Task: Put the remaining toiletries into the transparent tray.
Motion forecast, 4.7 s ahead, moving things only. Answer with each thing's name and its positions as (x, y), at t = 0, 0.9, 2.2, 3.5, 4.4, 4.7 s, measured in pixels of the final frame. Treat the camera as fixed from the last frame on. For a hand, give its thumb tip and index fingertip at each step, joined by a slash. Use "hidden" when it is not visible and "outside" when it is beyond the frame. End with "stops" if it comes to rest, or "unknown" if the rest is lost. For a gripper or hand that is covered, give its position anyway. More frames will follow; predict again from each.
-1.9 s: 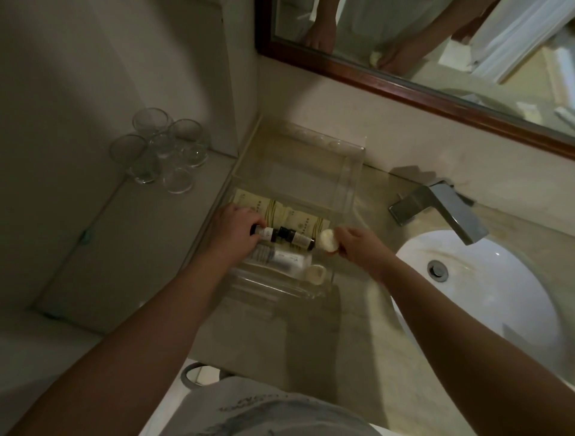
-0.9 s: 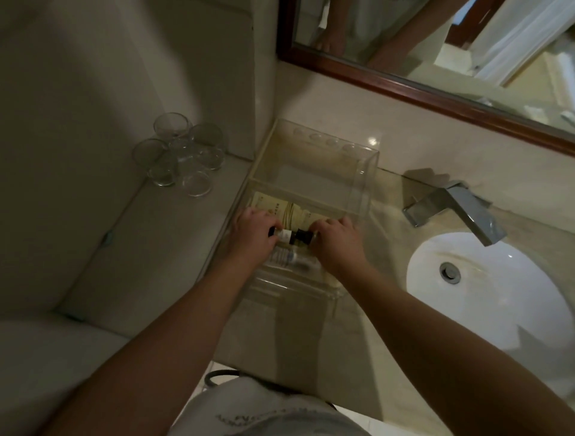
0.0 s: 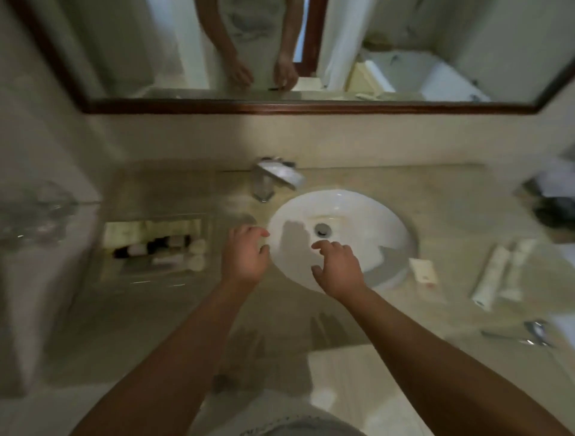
long white toiletry packet: (491, 277) (526, 272) (398, 322) (140, 225) (143, 218) (143, 218)
long white toiletry packet with logo: (517, 269) (565, 261) (446, 289) (172, 207) (162, 205) (142, 209)
left hand: (264, 248)/(266, 237) (498, 278)/(491, 273) (384, 322)/(376, 321) (156, 230)/(157, 234) (118, 228)/(122, 214) (124, 237)/(125, 215)
right hand: (314, 265)/(315, 244) (528, 286)/(534, 281) (398, 308)/(395, 305) (210, 227)/(207, 227) (210, 226)/(202, 222) (196, 222)/(187, 221)

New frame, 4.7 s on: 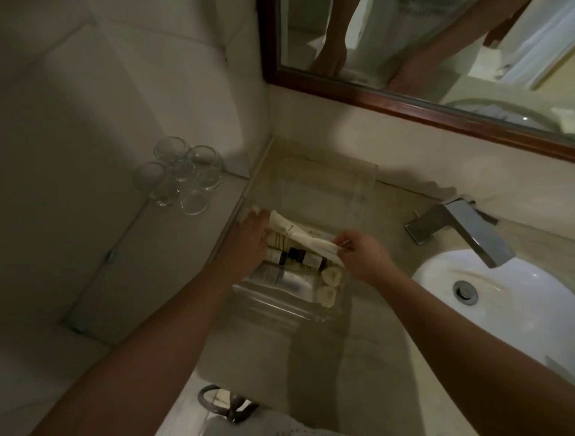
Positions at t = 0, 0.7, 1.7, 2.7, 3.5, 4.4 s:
long white toiletry packet with logo: (305, 238) (294, 242) (298, 238) (336, 209) (294, 234) (296, 237)
left hand: (262, 235)/(268, 209) (263, 228)/(261, 224) (267, 233)/(269, 230) (282, 220)/(285, 216) (254, 213)/(253, 212) (257, 220)/(255, 219)
right hand: (341, 252)/(331, 245) (323, 241)/(325, 236) (331, 242)/(332, 242) (368, 213)/(368, 197) (324, 256)/(327, 243) (332, 255)/(338, 244)

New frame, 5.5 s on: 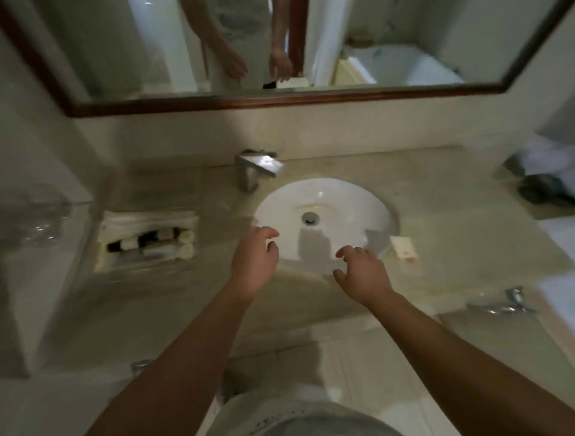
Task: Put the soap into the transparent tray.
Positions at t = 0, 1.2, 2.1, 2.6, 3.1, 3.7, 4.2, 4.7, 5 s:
square white soap packet: (404, 251) (405, 243) (218, 272) (175, 248) (179, 259) stops
left hand: (269, 244)/(277, 235) (403, 233)/(398, 228) (170, 321)/(171, 317) (102, 319)/(104, 313) (98, 283)/(93, 277) (121, 228)/(113, 215) (122, 226)/(114, 213) (109, 222)/(106, 217) (88, 265)/(95, 268)
right hand: (335, 269)/(338, 254) (434, 250)/(434, 239) (227, 265)/(229, 271) (168, 226)/(163, 235) (186, 247)/(189, 230) (180, 242)/(190, 224) (175, 246)/(187, 226) (179, 246)/(198, 227) (188, 240)/(188, 241)

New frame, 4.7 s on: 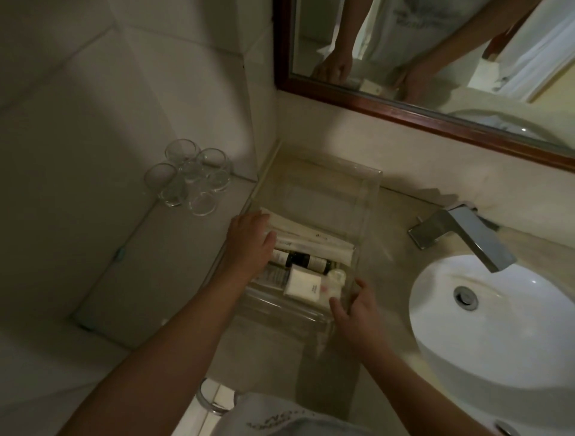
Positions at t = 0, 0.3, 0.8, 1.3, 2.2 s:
transparent tray: (297, 268) (294, 267) (294, 254) (300, 233) (314, 198)
left hand: (271, 232)/(266, 218) (235, 268)/(237, 267) (235, 250)/(237, 245) (243, 235)/(248, 231) (277, 218)/(250, 196)
right hand: (331, 297)/(356, 277) (342, 293)/(339, 290) (341, 287)/(334, 290) (350, 263)/(345, 267) (340, 242)/(352, 231)

